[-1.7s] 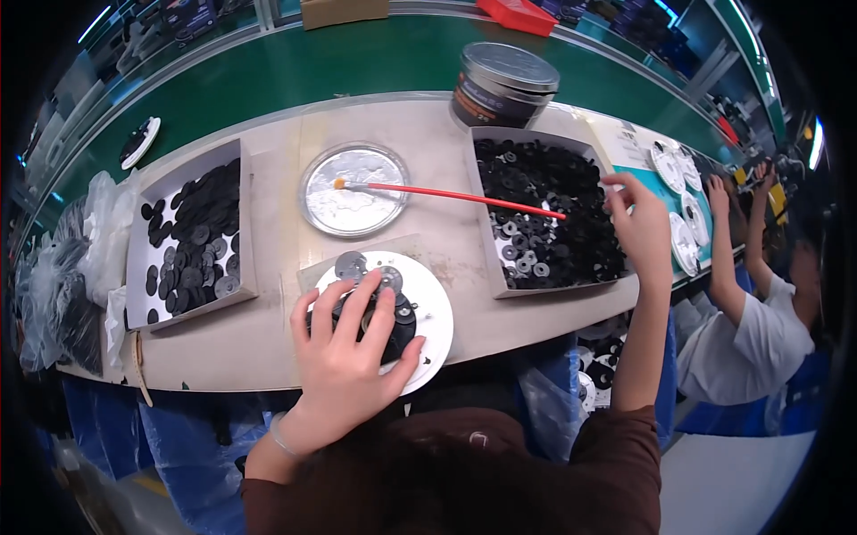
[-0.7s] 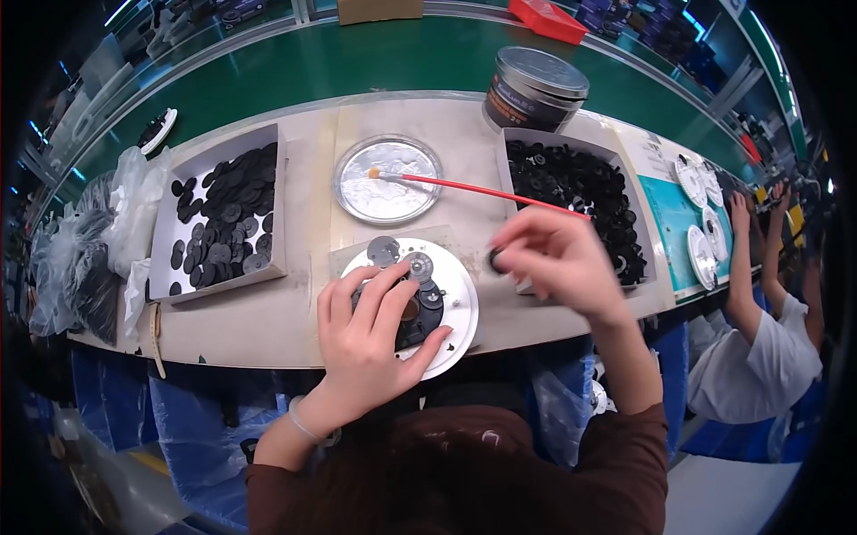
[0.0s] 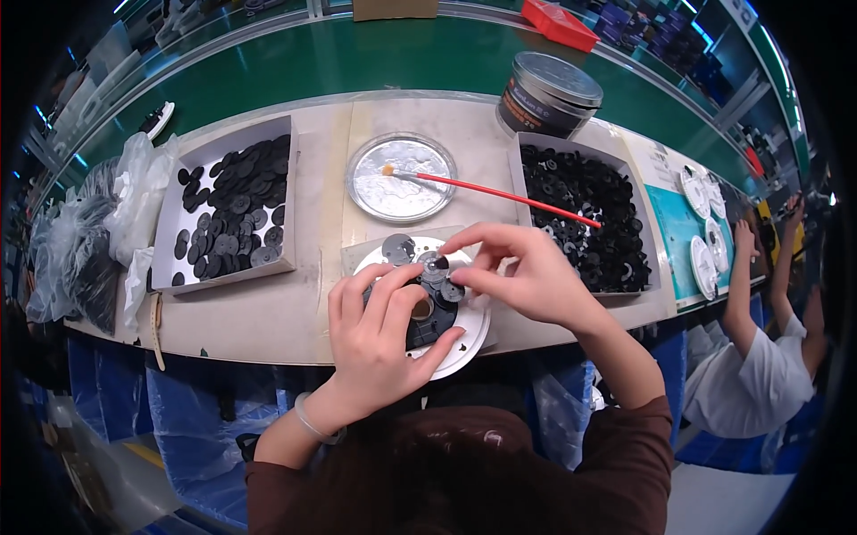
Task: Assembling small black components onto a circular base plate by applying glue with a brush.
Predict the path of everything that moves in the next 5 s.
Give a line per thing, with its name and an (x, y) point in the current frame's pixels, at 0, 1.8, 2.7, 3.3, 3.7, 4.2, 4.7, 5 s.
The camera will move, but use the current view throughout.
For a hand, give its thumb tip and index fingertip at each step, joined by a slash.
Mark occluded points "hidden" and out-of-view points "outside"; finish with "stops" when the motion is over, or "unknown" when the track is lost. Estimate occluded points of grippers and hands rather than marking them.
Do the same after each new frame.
red-handled brush: (491, 191) (491, 191) (491, 191) (491, 191) (491, 191) (500, 189) (503, 162) (476, 141)
small black gear: hidden hidden (472, 243) (443, 279) (441, 282) hidden hidden hidden
right hand: (459, 281)/(450, 267) (551, 274)/(551, 259) (479, 247)/(481, 242) (453, 276)/(464, 286) (446, 285)/(472, 293) (582, 236)/(587, 219) (613, 176)/(618, 162) (507, 131)/(498, 121)

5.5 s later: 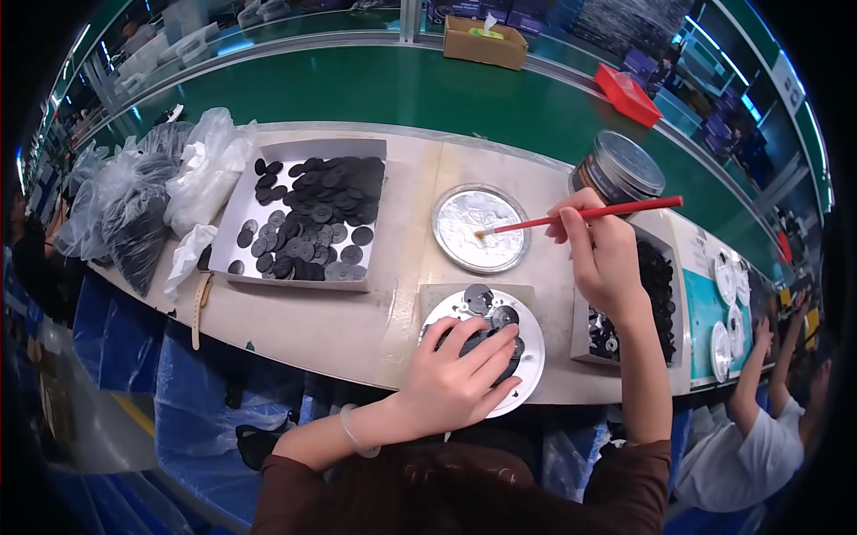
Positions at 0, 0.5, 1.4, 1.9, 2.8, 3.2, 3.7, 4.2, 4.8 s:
white circular base plate with black mechanism: (482, 352) (496, 347) (516, 347) (528, 346) (567, 321) (567, 323) (568, 323) (570, 323) (564, 331)
red-handled brush: (578, 215) (569, 186) (609, 218) (624, 255) (624, 374) (634, 359) (639, 339) (646, 347) (649, 348)
right hand: (565, 209)/(557, 218) (538, 186)/(535, 184) (584, 218)/(583, 215) (657, 241)/(646, 244) (619, 378)/(618, 374) (621, 361)/(622, 358) (651, 331)/(642, 335) (654, 338)/(646, 340) (663, 338)/(653, 342)

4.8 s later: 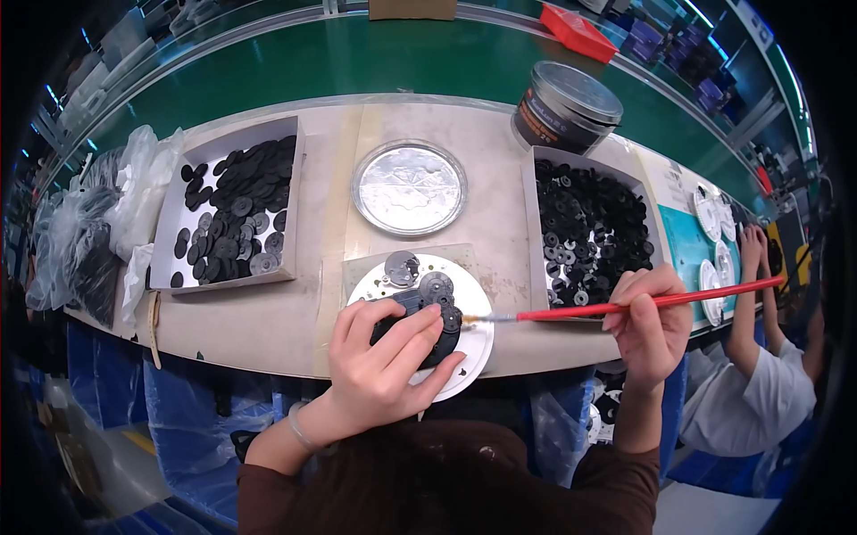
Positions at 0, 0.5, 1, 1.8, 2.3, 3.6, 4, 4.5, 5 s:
white circular base plate with black mechanism: (420, 326) (404, 336) (333, 224) (311, 61) (133, 115) stops
white circular base plate with black mechanism: hidden hidden hidden hidden hidden (629, 394) (644, 412) (503, 300) (421, 294)
red-handled brush: (620, 306) (511, 199) (509, 210) stops
left hand: (446, 351)/(433, 325) (443, 358)/(428, 329) (427, 210)/(401, 197) (341, 88)/(341, 85) (430, 299)/(403, 300) (431, 326)/(407, 335) (436, 323)/(422, 320) (458, 351)/(443, 323) (426, 332)/(413, 305)
right hand: (638, 292)/(625, 297) (602, 209)/(585, 205) (645, 233)/(637, 220) (681, 289)/(676, 277) (668, 379)/(645, 390) (591, 411)/(594, 414) (675, 413)/(671, 401) (574, 295)/(552, 279) (480, 303)/(490, 266)

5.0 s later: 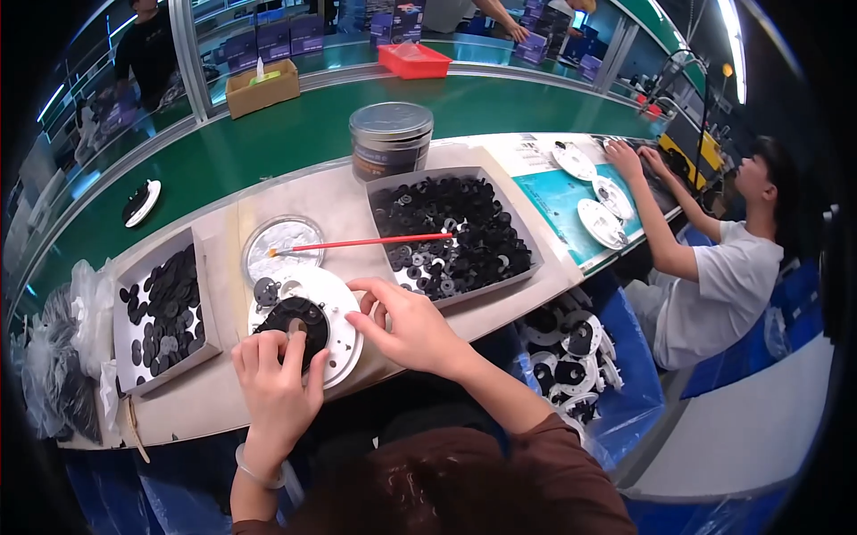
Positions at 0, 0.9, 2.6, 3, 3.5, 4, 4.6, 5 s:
white circular base plate with black mechanism: (305, 328) (313, 352) stops
large flat black gear: hidden hidden hidden hidden hidden (288, 307) (308, 311) (306, 312)
left hand: (322, 356)/(301, 337) (338, 367)/(313, 360) (347, 364)/(322, 358) (349, 365)/(325, 357) (349, 365)/(325, 357) (350, 364)/(317, 348) (345, 365)/(314, 320) (340, 364)/(314, 324)
right hand: (351, 319)/(353, 289) (344, 323)/(335, 304) (209, 274)/(199, 265) (208, 278)/(205, 273) (193, 270)/(194, 267) (305, 295)/(328, 306) (322, 307)/(344, 322) (313, 304)/(336, 314)

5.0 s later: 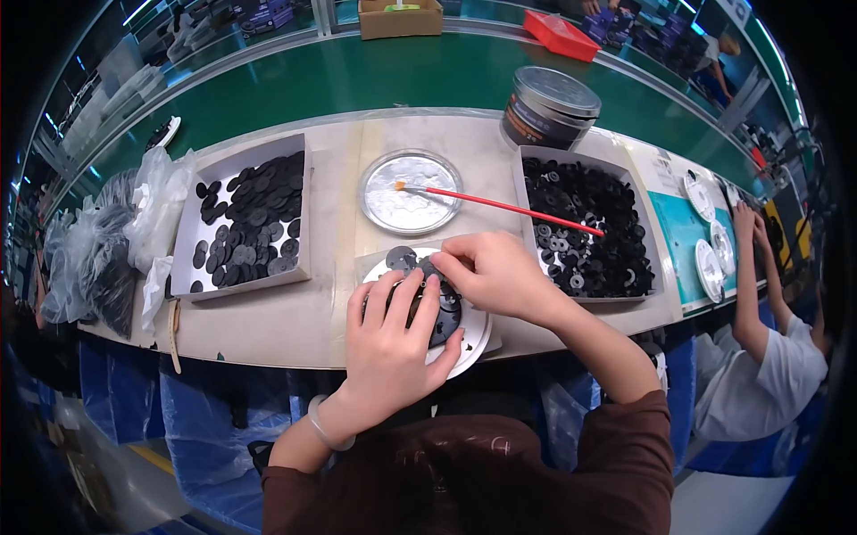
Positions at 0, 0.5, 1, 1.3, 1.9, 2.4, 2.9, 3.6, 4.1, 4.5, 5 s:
small black gear: hidden hidden hidden hidden (599, 163) (467, 281) (451, 291) (450, 289) (448, 298) stops
left hand: (446, 332)/(435, 283) (446, 333)/(438, 286) (443, 331)/(435, 289) (439, 331)/(429, 287) (439, 331)/(427, 286) (446, 335)/(426, 297) (450, 335)/(427, 309) (447, 334)/(426, 314) (450, 335)/(428, 312) (449, 335)/(442, 294) (443, 334)/(441, 299)
right hand: (437, 258)/(457, 276) (451, 254)/(467, 267) (610, 181)/(615, 178) (586, 183)/(590, 176) (587, 167)/(586, 162) (473, 274)/(452, 271) (457, 284)/(442, 283) (456, 278)/(440, 276) (463, 289)/(455, 272) (562, 253)/(563, 246) (581, 189)/(583, 178)

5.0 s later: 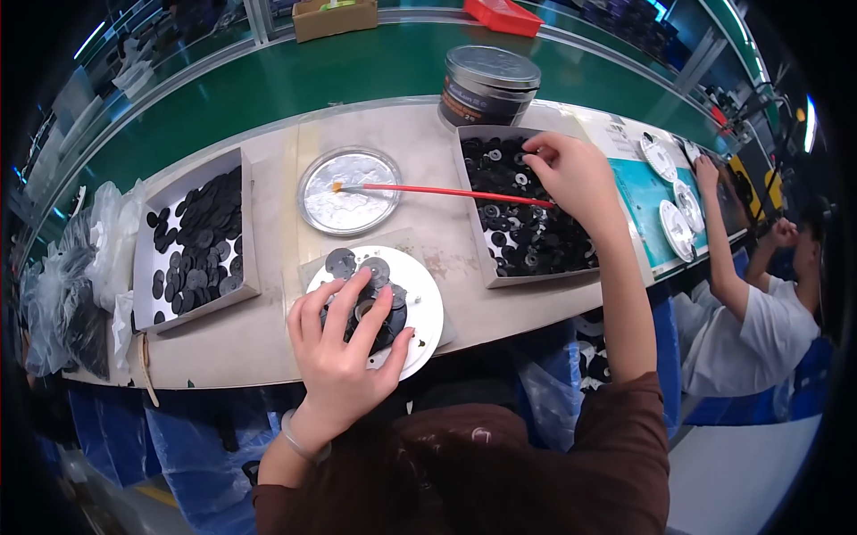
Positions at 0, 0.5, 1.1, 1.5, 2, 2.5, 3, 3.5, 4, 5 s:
red-handled brush: (445, 191) (445, 191) (445, 191) (445, 191) (445, 191) (445, 191) (445, 191) (449, 186) (445, 170) (473, 135)
small black gear: hidden hidden (417, 215) (399, 277) (395, 283) (404, 282) hidden hidden hidden hidden
left hand: (396, 332)/(387, 297) (394, 333)/(382, 298) (398, 334)/(387, 297) (400, 338)/(390, 299) (402, 336)/(392, 299) (416, 332)/(402, 301) (419, 328)/(399, 294) (430, 327)/(413, 296) (420, 333)/(407, 300) (408, 335)/(394, 304)
right hand: (527, 163)/(529, 152) (493, 168)/(490, 162) (426, 214)/(409, 202) (402, 272)/(413, 279) (392, 280)/(414, 287) (400, 279)/(420, 285) (397, 279)/(437, 285) (536, 222)/(526, 188) (542, 166)/(544, 152) (422, 144)/(419, 143)

